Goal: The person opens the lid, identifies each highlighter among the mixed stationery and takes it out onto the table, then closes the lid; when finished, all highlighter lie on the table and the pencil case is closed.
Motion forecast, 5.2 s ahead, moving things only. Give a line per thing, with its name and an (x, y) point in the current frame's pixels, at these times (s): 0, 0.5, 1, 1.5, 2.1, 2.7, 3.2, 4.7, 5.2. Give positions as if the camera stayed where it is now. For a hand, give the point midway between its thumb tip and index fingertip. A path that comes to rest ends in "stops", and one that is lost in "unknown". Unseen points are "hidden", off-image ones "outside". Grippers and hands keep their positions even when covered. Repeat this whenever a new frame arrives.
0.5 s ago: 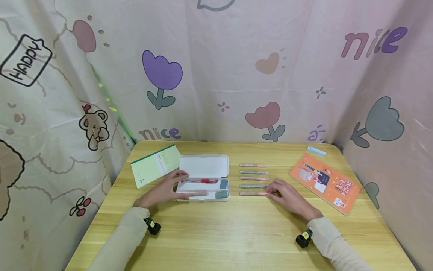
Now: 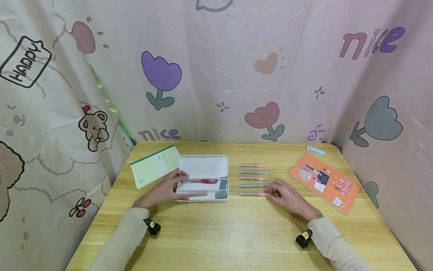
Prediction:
pink highlighter pen: (194, 194) (194, 194) (194, 194) (194, 194) (200, 189) (244, 188) (255, 204) (247, 202) (247, 202)
right hand: (262, 197) (245, 185) (204, 196) (200, 199) (207, 191) (253, 193) (264, 207) (237, 183) (221, 167)

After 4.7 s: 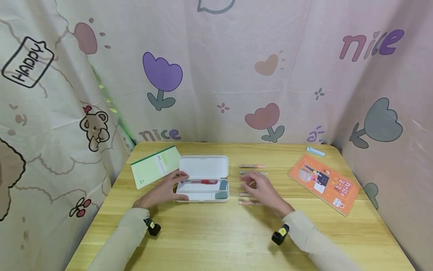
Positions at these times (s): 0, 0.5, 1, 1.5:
white pencil case with hinged lid: (203, 180) (203, 180) (202, 185) (202, 189)
left hand: (184, 189) (183, 189) (164, 171) (177, 188)
right hand: (237, 183) (222, 167) (220, 170) (215, 190)

